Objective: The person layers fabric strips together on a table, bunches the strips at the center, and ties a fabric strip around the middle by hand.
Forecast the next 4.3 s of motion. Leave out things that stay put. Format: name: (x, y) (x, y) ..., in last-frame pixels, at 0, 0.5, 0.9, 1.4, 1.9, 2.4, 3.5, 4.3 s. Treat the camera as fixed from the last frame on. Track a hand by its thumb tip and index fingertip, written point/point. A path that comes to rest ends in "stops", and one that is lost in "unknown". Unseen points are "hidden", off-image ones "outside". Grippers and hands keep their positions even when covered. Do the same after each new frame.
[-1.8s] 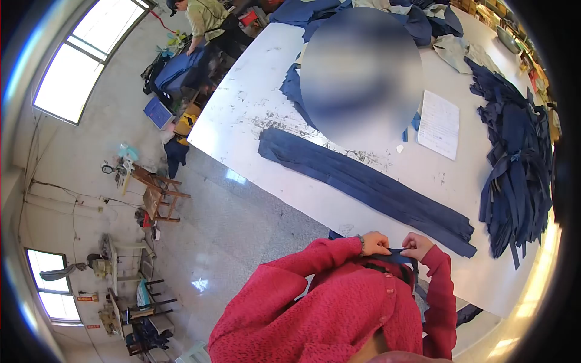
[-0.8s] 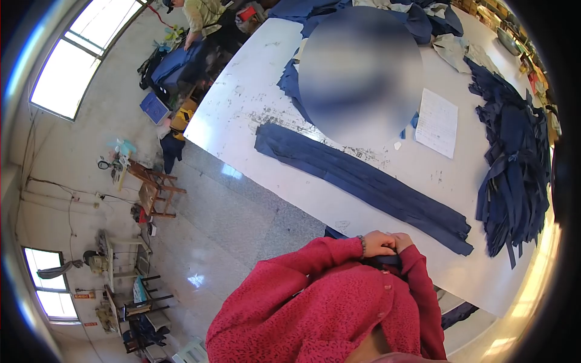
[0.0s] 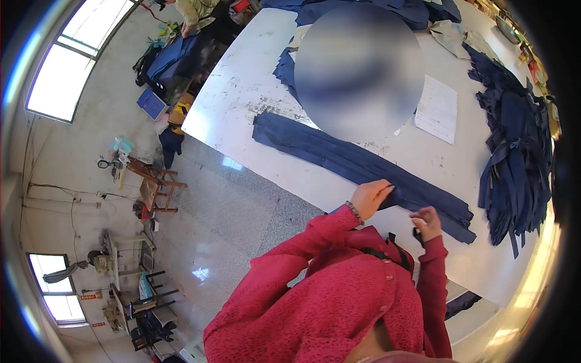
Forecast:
navy fabric strip: (389, 198) (409, 204) (405, 213) (369, 212) (366, 198) (367, 189) (346, 184) (339, 179)
navy fabric strip: (418, 234) (430, 241) (439, 246) (442, 263) (442, 260) (443, 255) (410, 231) (395, 237)
left hand: (390, 189)/(388, 189) (403, 217)/(402, 206) (355, 227)/(350, 218) (291, 198)/(286, 192) (266, 162)/(267, 157) (263, 140)/(263, 141) (282, 152)/(275, 146) (280, 168)/(279, 168)
right hand: (414, 220)/(420, 213) (404, 207)/(406, 198) (467, 208)/(466, 211) (471, 240)/(467, 241) (458, 240)/(455, 242) (458, 233)/(459, 237) (413, 218)/(421, 216) (405, 221)/(404, 227)

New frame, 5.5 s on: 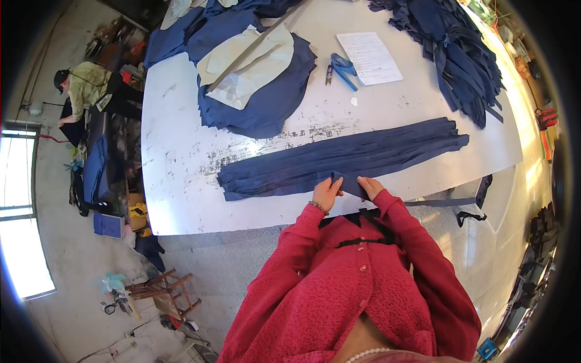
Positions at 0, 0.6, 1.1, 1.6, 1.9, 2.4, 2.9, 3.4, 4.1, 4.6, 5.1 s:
navy fabric strip: (352, 187) (353, 177) (367, 162) (375, 176) (358, 188) (376, 195) (392, 176) (371, 177) (328, 225) (379, 204) (386, 202)
left hand: (340, 180)/(341, 185) (297, 158)/(300, 163) (305, 143)/(306, 154) (276, 167)/(282, 170) (245, 187)/(248, 189) (240, 170)/(242, 171) (227, 180)/(231, 183) (393, 188)/(393, 181) (277, 247)/(269, 251) (377, 210)/(374, 200) (377, 208)/(371, 206)
right hand: (360, 177)/(358, 185) (382, 173)/(385, 180) (412, 169)/(414, 174) (424, 178)/(427, 182) (423, 185)/(425, 185) (438, 215)/(437, 207) (458, 179)/(460, 176) (404, 192)/(402, 188) (401, 186)/(402, 184) (388, 201)/(388, 199) (392, 207)/(393, 203)

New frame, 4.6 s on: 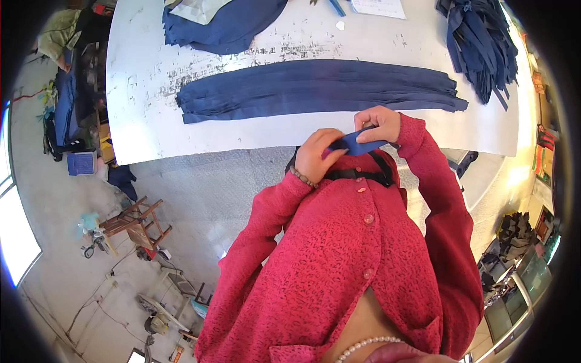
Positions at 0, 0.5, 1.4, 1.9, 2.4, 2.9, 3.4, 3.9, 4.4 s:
navy fabric strip: (345, 143) (350, 145) (356, 159) (341, 148) (377, 98) (352, 127) (346, 112) (340, 107) (340, 107)
navy fabric strip: hidden hidden hidden (418, 148) (377, 149) (429, 141) (439, 132) (439, 131) (376, 115)
left hand: (343, 149)/(341, 136) (345, 147)/(337, 143) (376, 144)/(375, 140) (345, 130)/(342, 133) (379, 118)/(370, 93) (261, 145)/(252, 144) (220, 128)/(220, 123) (245, 105)/(241, 91) (379, 119)/(374, 117)
right hand: (358, 141)/(359, 139) (362, 150)/(364, 145) (362, 119)/(363, 127) (443, 120)/(439, 131) (370, 116)/(367, 110) (462, 110)/(456, 110) (457, 114)/(454, 119) (458, 112)/(452, 116) (382, 92)/(379, 92)

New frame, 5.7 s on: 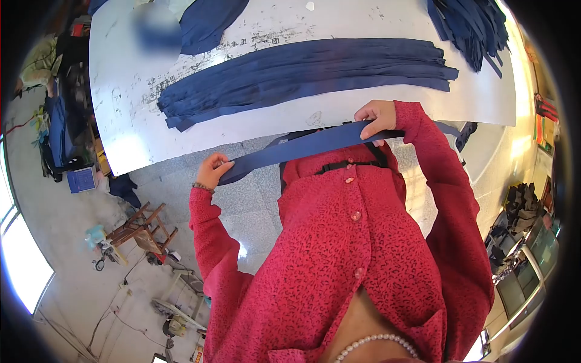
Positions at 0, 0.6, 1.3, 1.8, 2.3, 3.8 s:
navy fabric strip: (304, 146) (321, 144) (346, 141) (347, 134) (349, 149) (332, 114)
left hand: (230, 164)/(227, 165) (303, 147)/(300, 133) (339, 149)/(333, 141) (340, 130)/(340, 128) (359, 129)/(354, 126) (232, 149)/(223, 148)
right hand: (362, 137)/(366, 137) (351, 144)/(352, 138) (351, 148)/(350, 141) (362, 133)/(362, 124) (343, 107)/(343, 114) (460, 94)/(454, 90)

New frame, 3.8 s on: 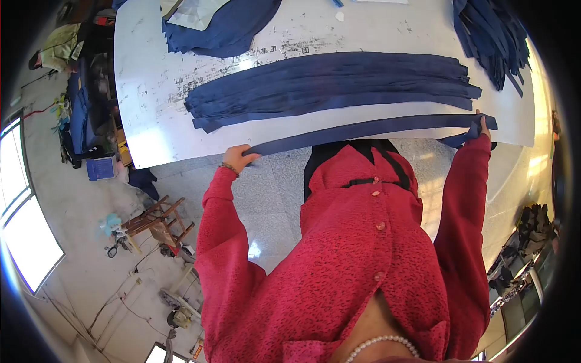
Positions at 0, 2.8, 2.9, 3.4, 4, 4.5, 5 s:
navy fabric strip: (359, 130) (326, 105) (326, 105) (312, 111) (310, 114) (321, 115) (321, 115)
left hand: (259, 156)/(250, 154) (342, 129)/(338, 113) (326, 131)/(323, 116) (269, 126)/(264, 115) (265, 122)/(263, 111) (262, 135)/(260, 128) (252, 145)/(249, 144)
right hand: (482, 115)/(476, 109) outside outside (345, 106)/(345, 96) (326, 109)/(325, 96) (350, 119)/(356, 118) (352, 116)/(360, 115)

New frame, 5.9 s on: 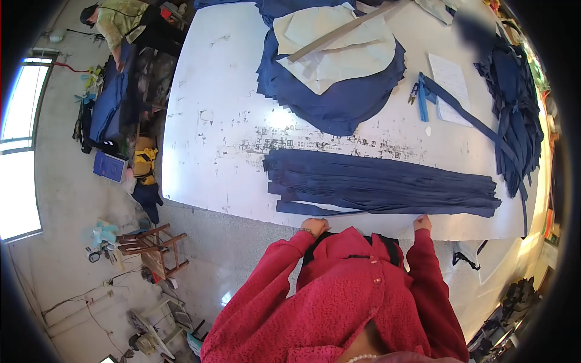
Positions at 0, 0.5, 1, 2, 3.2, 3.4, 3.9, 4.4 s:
left hand: (330, 227)/(325, 227) (330, 226)/(324, 225) (330, 226)/(325, 226) (327, 231)/(321, 224) (360, 219)/(358, 209) (360, 218)/(360, 207) (363, 212)/(365, 203) (361, 212)/(364, 205)
right hand: (417, 220)/(419, 219) (415, 220)/(418, 219) (413, 219)/(418, 219) (412, 220)/(418, 219) (407, 215)/(410, 209) stops

